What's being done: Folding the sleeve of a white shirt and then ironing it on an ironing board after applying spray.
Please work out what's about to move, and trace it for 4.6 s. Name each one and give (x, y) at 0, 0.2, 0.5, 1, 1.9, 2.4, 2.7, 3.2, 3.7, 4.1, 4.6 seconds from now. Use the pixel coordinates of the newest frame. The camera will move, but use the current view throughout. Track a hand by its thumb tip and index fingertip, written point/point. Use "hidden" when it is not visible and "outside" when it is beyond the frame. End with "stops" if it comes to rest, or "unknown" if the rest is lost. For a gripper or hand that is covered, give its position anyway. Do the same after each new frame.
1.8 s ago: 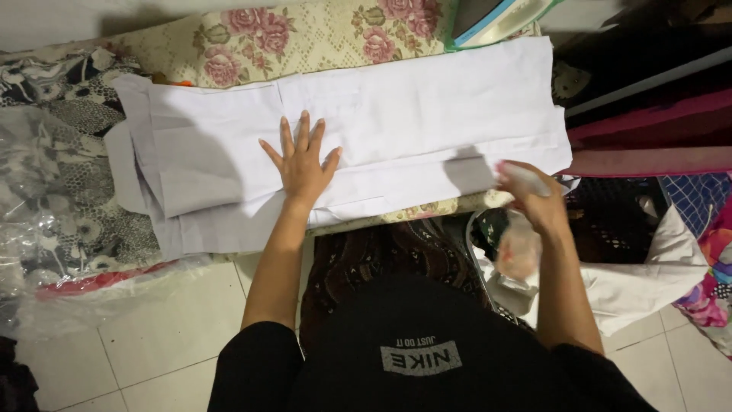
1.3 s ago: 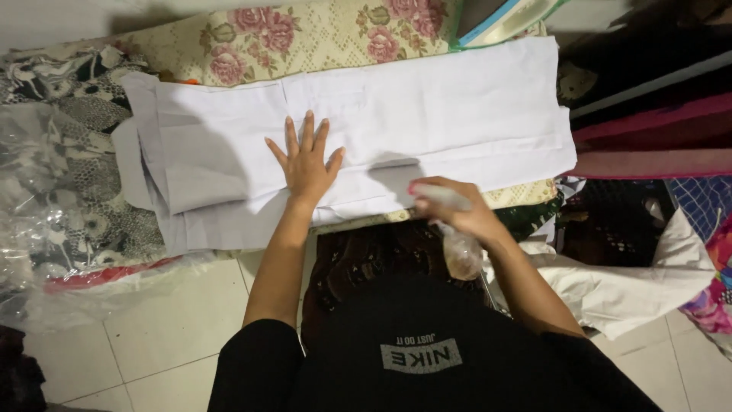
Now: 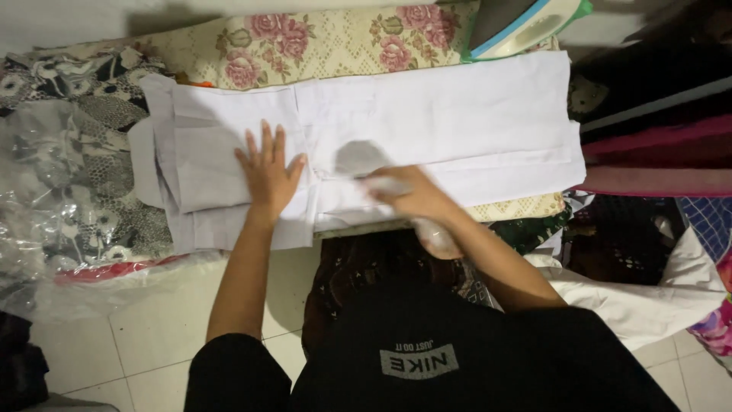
clear spray bottle with orange liquid: (428, 225) (447, 195) (388, 51) (370, 31) stops
green and white clothes iron: (524, 25) (524, 25) (524, 25) (524, 25) (656, 2) (616, 155) (551, 111) (559, 158) (558, 117) (564, 132) (541, 162)
left hand: (304, 158)/(280, 128) (337, 151)/(318, 114) (359, 146)/(344, 110) (358, 144)/(344, 110) (360, 138)/(346, 103) (362, 140)/(349, 105) (362, 142)/(347, 110) stops
right hand: (371, 198)/(363, 180) (411, 156)/(413, 130) (379, 10)/outside (367, 34)/outside outside (618, 139)/(627, 139) (559, 86)/(571, 86) (569, 137)/(591, 130) (569, 88)/(587, 86) (576, 107)/(589, 106) (539, 137)/(555, 138)

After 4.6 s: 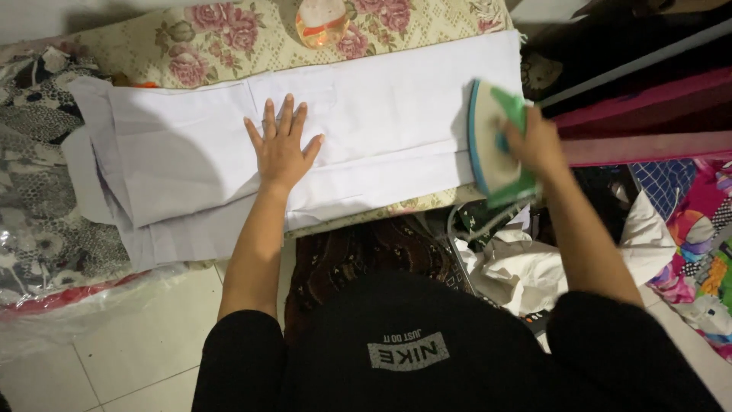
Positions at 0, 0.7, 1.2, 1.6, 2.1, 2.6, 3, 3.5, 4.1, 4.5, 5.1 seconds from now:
green and white clothes iron: (501, 142) (467, 140) (441, 80) (431, 158) (407, 145) (378, 109) (376, 160) (350, 147) (293, 124) (346, 177) (383, 145)
left hand: (322, 136)/(303, 104) (319, 137)/(304, 107) (320, 136)/(304, 106) (320, 137)/(303, 106) (319, 136)/(303, 105) (319, 136)/(304, 106) (317, 134)/(302, 106) (256, 129)/(243, 99) (255, 136)/(236, 108) (255, 136)/(238, 109) (289, 180)/(287, 174)
right hand: (499, 118)/(514, 117) (464, 127)/(481, 113) (441, 50)/(459, 43) (426, 153)/(440, 129) (398, 137)/(412, 114) (371, 89)/(386, 72) (375, 156)/(381, 125) (343, 134)/(351, 120) (279, 106)/(291, 89) (345, 181)/(340, 151) (373, 154)/(368, 128)

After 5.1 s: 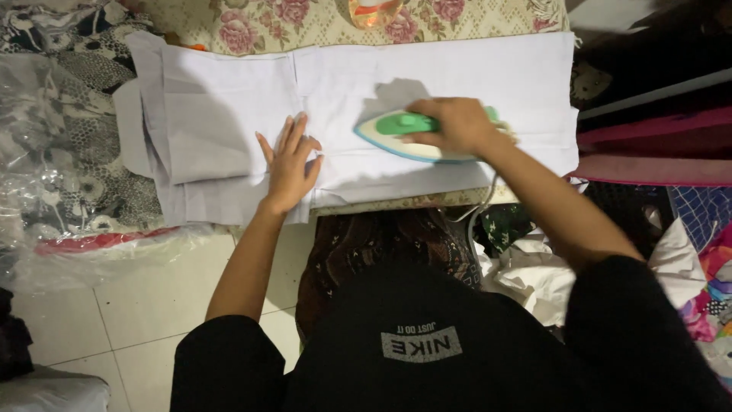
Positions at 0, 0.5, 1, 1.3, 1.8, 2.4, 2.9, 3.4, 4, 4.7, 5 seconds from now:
green and white clothes iron: (421, 133) (429, 126) (351, 88) (426, 116) (410, 138) (434, 175) (430, 145) (373, 141) (366, 149) (335, 122) (327, 105)
left hand: (319, 158)/(318, 151) (290, 129)/(278, 101) (296, 120)/(284, 91) (297, 119)/(285, 92) (296, 120)/(286, 92) (296, 124)/(285, 96) (318, 136)/(300, 106) (298, 129)/(291, 102) (297, 131)/(288, 101) stops
right hand: (408, 142)/(406, 114) (417, 127)/(421, 98) (324, 75)/(339, 51) (412, 120)/(409, 100) (388, 148)/(388, 128) (407, 188)/(411, 165) (432, 150)/(437, 112) (360, 126)/(371, 104) (338, 137)/(355, 108) (321, 98)/(336, 71) (313, 70)/(329, 43)

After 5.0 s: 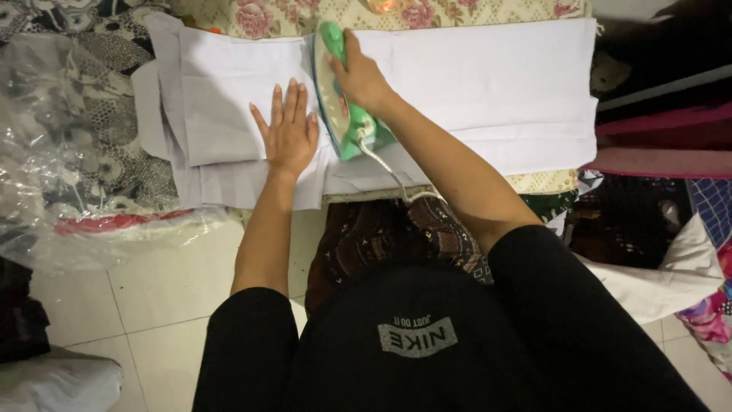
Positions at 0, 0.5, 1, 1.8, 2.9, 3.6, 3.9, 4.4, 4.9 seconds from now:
green and white clothes iron: (344, 92) (451, 136) (402, 106) (472, 97) (518, 102) (553, 70) (570, 100) (588, 67) (591, 83)
right hand: (331, 56)/(347, 29) (450, 110)/(466, 93) (402, 79)/(418, 53) (482, 69)/(494, 50) (532, 77)/(548, 60) (574, 36)/(582, 33) (592, 73)/(601, 62) (609, 36)/(624, 24) (616, 53)/(629, 39)

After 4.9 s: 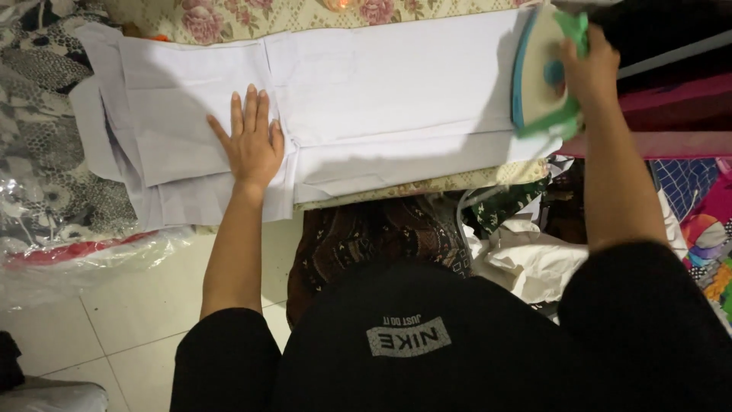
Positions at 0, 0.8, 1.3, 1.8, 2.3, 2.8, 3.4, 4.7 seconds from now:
green and white clothes iron: (549, 72) (542, 89) (507, 137) (485, 95) (458, 71) (433, 95) (407, 105) (351, 84)
right hand: (570, 41)/(582, 26) (559, 58)/(568, 42) (504, 118)/(524, 98) (496, 67)/(508, 48) (468, 31)/(475, 18) (438, 67)/(447, 45) (408, 78)/(418, 53) (339, 54)/(346, 28)

